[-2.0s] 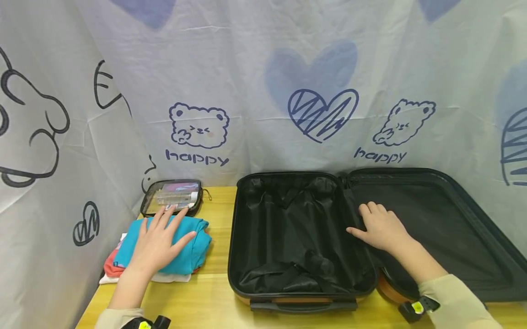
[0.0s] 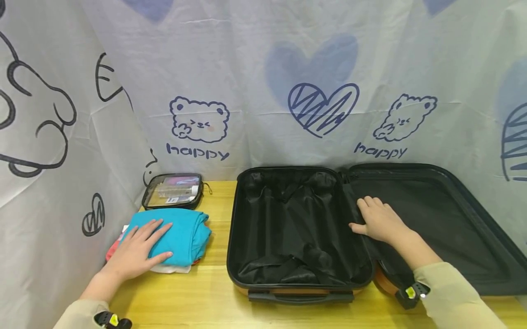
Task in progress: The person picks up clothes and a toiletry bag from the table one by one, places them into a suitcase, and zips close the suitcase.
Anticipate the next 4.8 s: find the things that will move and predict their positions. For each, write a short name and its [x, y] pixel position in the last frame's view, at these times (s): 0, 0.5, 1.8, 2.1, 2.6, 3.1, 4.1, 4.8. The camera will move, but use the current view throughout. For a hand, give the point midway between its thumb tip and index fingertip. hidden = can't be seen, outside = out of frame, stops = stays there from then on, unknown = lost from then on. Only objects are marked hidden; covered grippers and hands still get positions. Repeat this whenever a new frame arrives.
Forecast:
teal folded shirt: [167, 237] [165, 236] [165, 233] [165, 232] [165, 227] [166, 224] [173, 196] [196, 181]
left hand: [175, 234] [177, 242] [188, 240] [186, 238] [181, 230] [177, 218] [179, 183] [203, 164]

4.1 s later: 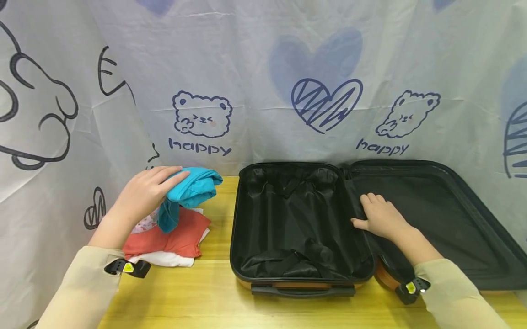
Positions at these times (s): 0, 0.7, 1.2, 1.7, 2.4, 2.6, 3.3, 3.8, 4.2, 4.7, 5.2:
teal folded shirt: [181, 190] [204, 175] [225, 170] [242, 165] [266, 159] [267, 158] [281, 159] [271, 169] [269, 188] [266, 207] [268, 216]
left hand: [183, 178] [207, 159] [224, 149] [240, 142] [256, 134] [258, 133] [268, 136] [257, 150] [254, 170] [251, 197] [253, 217]

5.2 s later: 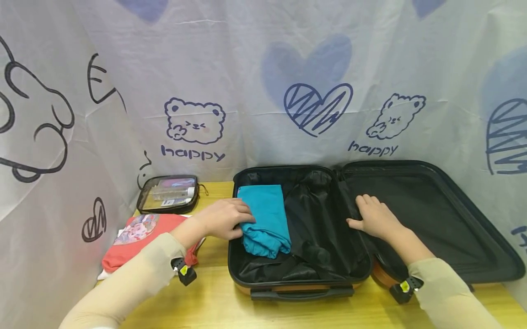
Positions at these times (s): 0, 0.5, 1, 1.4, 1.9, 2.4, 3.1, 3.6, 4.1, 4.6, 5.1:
coral printed shirt: [147, 238] [147, 238] [147, 238] [147, 238] [147, 238] [147, 238] [147, 238] [147, 238] [147, 238] [153, 248] [150, 253]
left hand: [249, 221] [271, 234] [269, 242] [270, 241] [270, 231] [255, 223] [212, 216] [192, 218] [196, 226] [191, 227] [179, 224]

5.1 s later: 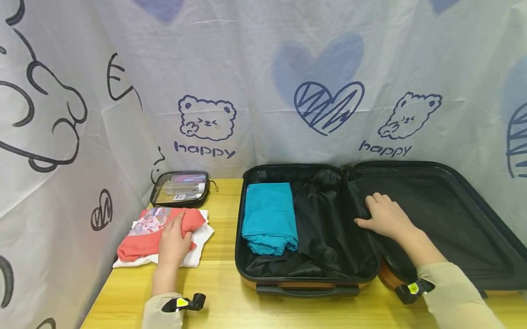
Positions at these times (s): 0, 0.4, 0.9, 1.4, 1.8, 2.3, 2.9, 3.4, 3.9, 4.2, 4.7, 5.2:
coral printed shirt: [159, 233] [158, 233] [153, 230] [157, 215] [161, 210] [164, 199] [189, 181] [215, 167] [247, 165] [260, 169] [279, 173] [287, 165]
left hand: [189, 218] [186, 218] [173, 212] [164, 196] [164, 191] [168, 184] [197, 168] [221, 155] [251, 154] [268, 160] [284, 167] [290, 159]

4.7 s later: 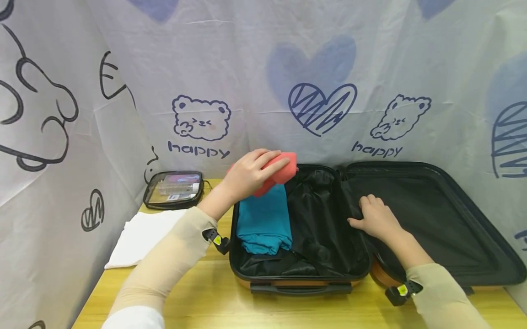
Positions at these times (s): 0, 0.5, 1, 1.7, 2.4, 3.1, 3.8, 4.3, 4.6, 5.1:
coral printed shirt: [273, 174] [281, 166] [276, 170] [271, 184] [269, 202] [269, 209] [269, 223] stops
left hand: [278, 168] [285, 159] [280, 164] [278, 183] [281, 209] [279, 223] [280, 247] [274, 223] [266, 213] [267, 214]

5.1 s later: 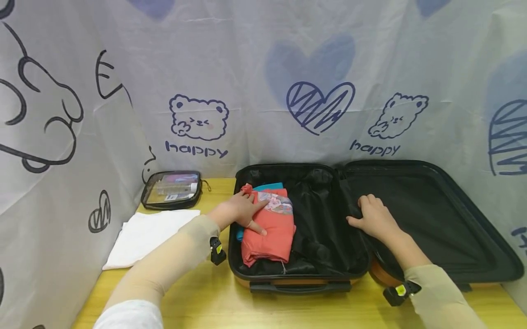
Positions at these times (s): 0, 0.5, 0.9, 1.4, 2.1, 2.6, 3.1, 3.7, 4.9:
white folded shirt: [150, 237] [150, 237] [150, 237] [150, 237] [150, 237] [150, 237] [150, 237] [150, 237] [166, 239]
left hand: [266, 213] [274, 223] [277, 231] [277, 230] [260, 221] [230, 214] [192, 212] [165, 215] [155, 226]

